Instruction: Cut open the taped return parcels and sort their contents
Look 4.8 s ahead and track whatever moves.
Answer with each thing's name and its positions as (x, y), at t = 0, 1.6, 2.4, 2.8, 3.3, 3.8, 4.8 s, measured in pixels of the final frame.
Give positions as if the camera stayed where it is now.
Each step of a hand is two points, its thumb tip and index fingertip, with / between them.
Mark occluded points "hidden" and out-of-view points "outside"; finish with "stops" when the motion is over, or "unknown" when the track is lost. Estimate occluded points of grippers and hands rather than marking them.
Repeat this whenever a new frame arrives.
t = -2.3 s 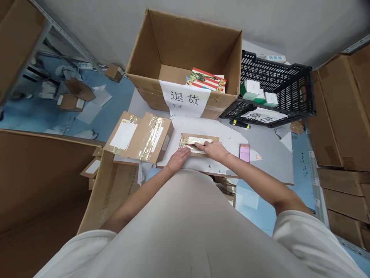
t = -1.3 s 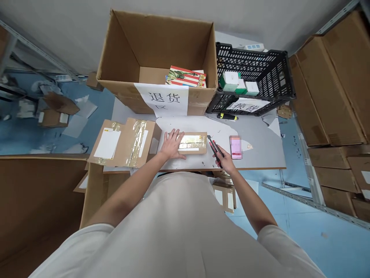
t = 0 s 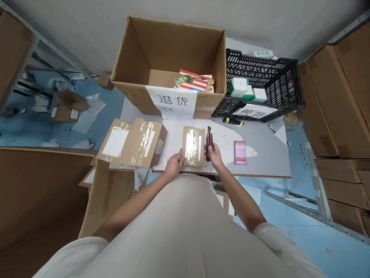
red and black utility knife: (209, 143) (221, 158) (218, 155) (216, 153) (214, 160) stops
left hand: (184, 158)/(183, 148) (191, 159)/(187, 138) (191, 154)/(187, 138) (187, 158)/(191, 153) (187, 156)/(192, 153) (186, 158)/(188, 141) (183, 157)/(180, 152)
right hand: (209, 145)/(208, 144) (222, 162)/(222, 153) unknown

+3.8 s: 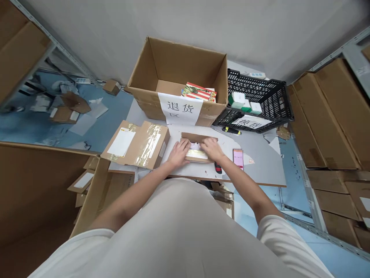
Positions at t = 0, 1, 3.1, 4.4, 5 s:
small taped cardboard parcel: (197, 148) (195, 151) (188, 151) (191, 149) (195, 129)
green and white product box: hidden hidden (194, 136) (199, 134) (212, 158)
left hand: (188, 161)/(191, 145) (185, 160)/(183, 155) (186, 162)/(185, 154) (188, 160)/(185, 155) (184, 143)/(184, 138)
right hand: (203, 145)/(201, 142) (208, 158)/(209, 157) (200, 141)/(200, 130) (204, 143)/(210, 130) (215, 169)/(225, 158)

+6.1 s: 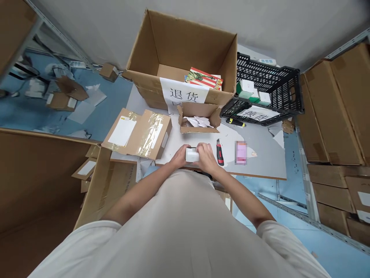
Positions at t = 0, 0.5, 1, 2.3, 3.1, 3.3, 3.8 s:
green and white product box: (193, 155) (194, 153) (194, 155) hidden (177, 147) stops
cream thermos bottle: hidden hidden hidden (226, 131) (205, 130) (209, 135) (213, 133)
right hand: (194, 162)/(195, 154) (197, 156)/(197, 157) (194, 154)/(185, 151) (244, 148)/(248, 123) (224, 124)/(225, 105) (227, 111)/(217, 103) (253, 114)/(223, 102)

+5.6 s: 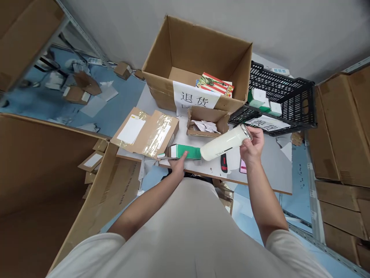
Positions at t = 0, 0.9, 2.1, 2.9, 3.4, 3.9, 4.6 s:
green and white product box: hidden (202, 153) (195, 148) (196, 148) (193, 147) (190, 148) (202, 145)
cream thermos bottle: (225, 144) (219, 164) (196, 147) hidden hidden hidden hidden
right hand: (246, 140)/(249, 130) (218, 178)/(228, 163) (198, 160)/(197, 153) (201, 156)/(203, 145) (193, 157)/(193, 149) (192, 159)/(190, 152) (203, 156)/(203, 150)

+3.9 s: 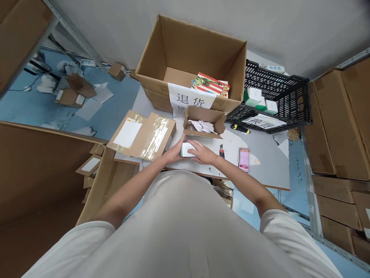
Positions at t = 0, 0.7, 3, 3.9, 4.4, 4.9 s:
small taped cardboard parcel: (204, 124) (204, 124) (204, 124) (200, 143) (199, 147) (243, 192)
green and white product box: (188, 150) (198, 148) (279, 107) stops
left hand: (189, 160)/(183, 134) (186, 160)/(181, 136) (149, 154)/(149, 155) (186, 151)/(182, 139) (187, 166)/(183, 151) (218, 190)/(220, 180)
right hand: (190, 160)/(188, 153) (201, 158)/(201, 151) (159, 124)/(162, 116) (215, 155)/(218, 147) (205, 169)/(210, 159) (227, 218)/(232, 215)

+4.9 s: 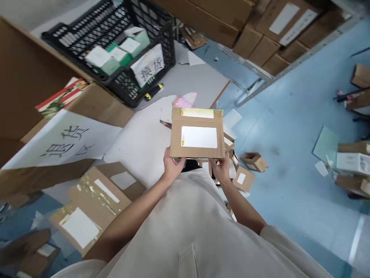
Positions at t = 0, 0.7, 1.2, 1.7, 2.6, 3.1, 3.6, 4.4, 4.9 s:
small taped cardboard parcel: (198, 133) (234, 154) (233, 149) (235, 147) hidden hidden hidden hidden hidden
larger cardboard parcel with shiny tape: (110, 193) (110, 193) (110, 193) (110, 193) (110, 193) (113, 192) (128, 166) (145, 149) (146, 149)
left hand: (185, 156)/(179, 148) (217, 155)/(217, 155) (213, 145)/(216, 141) (221, 160)/(221, 143) (153, 141)/(147, 138) unknown
right hand: (210, 158)/(213, 151) (243, 170)/(249, 160) (244, 167)/(241, 166) (252, 153)/(251, 158) (203, 123)/(201, 115) (96, 176)/(88, 166) (135, 152)/(136, 146) (162, 144)/(159, 140) (156, 136)/(159, 137)

